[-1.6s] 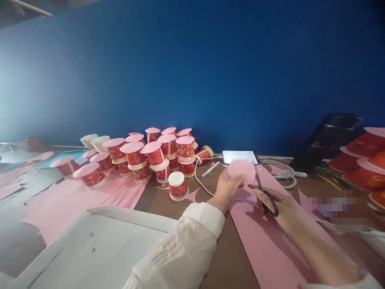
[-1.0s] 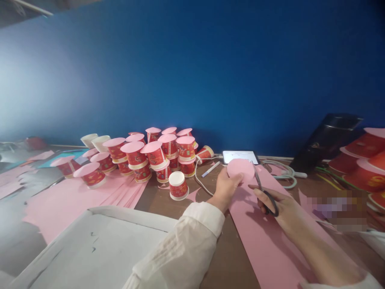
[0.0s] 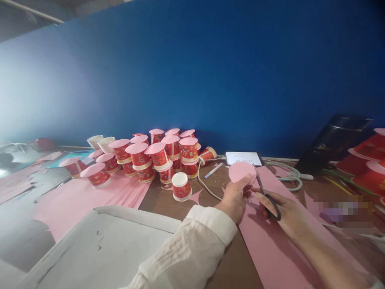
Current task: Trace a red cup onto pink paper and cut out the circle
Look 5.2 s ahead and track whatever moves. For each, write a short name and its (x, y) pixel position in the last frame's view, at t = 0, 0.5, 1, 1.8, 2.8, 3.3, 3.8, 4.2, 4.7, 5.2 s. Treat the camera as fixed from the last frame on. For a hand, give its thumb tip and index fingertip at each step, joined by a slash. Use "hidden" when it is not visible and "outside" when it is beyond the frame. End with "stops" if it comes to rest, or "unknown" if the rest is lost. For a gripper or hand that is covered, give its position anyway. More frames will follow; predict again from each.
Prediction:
black-handled scissors: (264, 194) (263, 194) (264, 194) (264, 193) (264, 193) (268, 193) (268, 192) (268, 192) (268, 192) (272, 192)
right hand: (256, 193)/(252, 190) (256, 194)/(251, 191) (256, 192)/(250, 192) (256, 192)/(251, 190) (257, 192)/(252, 192) (260, 192)/(255, 188) (260, 191)/(256, 189) (260, 192)/(256, 194) (261, 192)/(256, 191) (264, 191)/(259, 191)

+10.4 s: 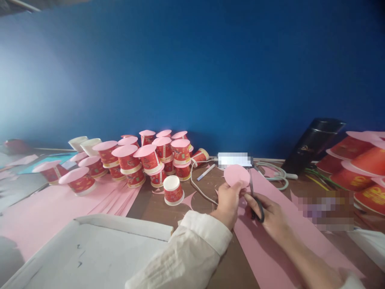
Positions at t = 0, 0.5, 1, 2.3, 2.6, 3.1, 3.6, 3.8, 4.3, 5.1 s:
right hand: (245, 196)/(247, 210) (244, 196)/(248, 210) (246, 194)/(248, 207) (244, 196)/(247, 208) (247, 194)/(250, 208) (252, 191)/(253, 205) (253, 193)/(254, 206) (252, 193)/(252, 207) (251, 194)/(254, 212) (253, 193)/(256, 209)

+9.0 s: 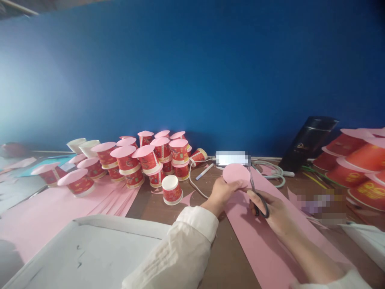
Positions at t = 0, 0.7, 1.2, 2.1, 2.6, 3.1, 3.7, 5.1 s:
left hand: (243, 181)/(240, 178) (243, 181)/(239, 179) (243, 182)/(239, 179) (241, 174)/(234, 173) (237, 173)/(233, 177) (240, 174)/(236, 177) (241, 177)/(237, 180) (241, 179)/(238, 182)

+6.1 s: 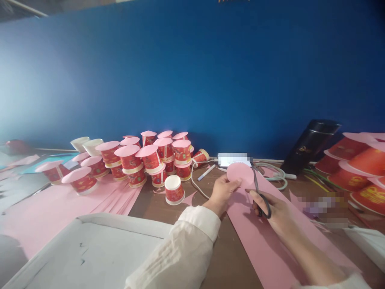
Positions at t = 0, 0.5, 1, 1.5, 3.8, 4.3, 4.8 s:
pink paper circle: (240, 175) (237, 174) (233, 168) (243, 172) (231, 175) (230, 175) (219, 169)
black-handled scissors: (257, 191) (257, 192) (254, 195) (247, 199) (281, 193) (277, 193) hidden
left hand: (244, 178)/(237, 183) (241, 176)/(235, 178) (236, 173)/(231, 172) (244, 173)/(239, 180) (232, 174)/(231, 176) (231, 174)/(229, 178) (219, 169)/(217, 173)
right hand: (250, 190)/(256, 209) (250, 190)/(253, 207) (247, 193)/(242, 195) (239, 199)/(236, 197) (273, 195)/(276, 191) (276, 194)/(284, 199) unknown

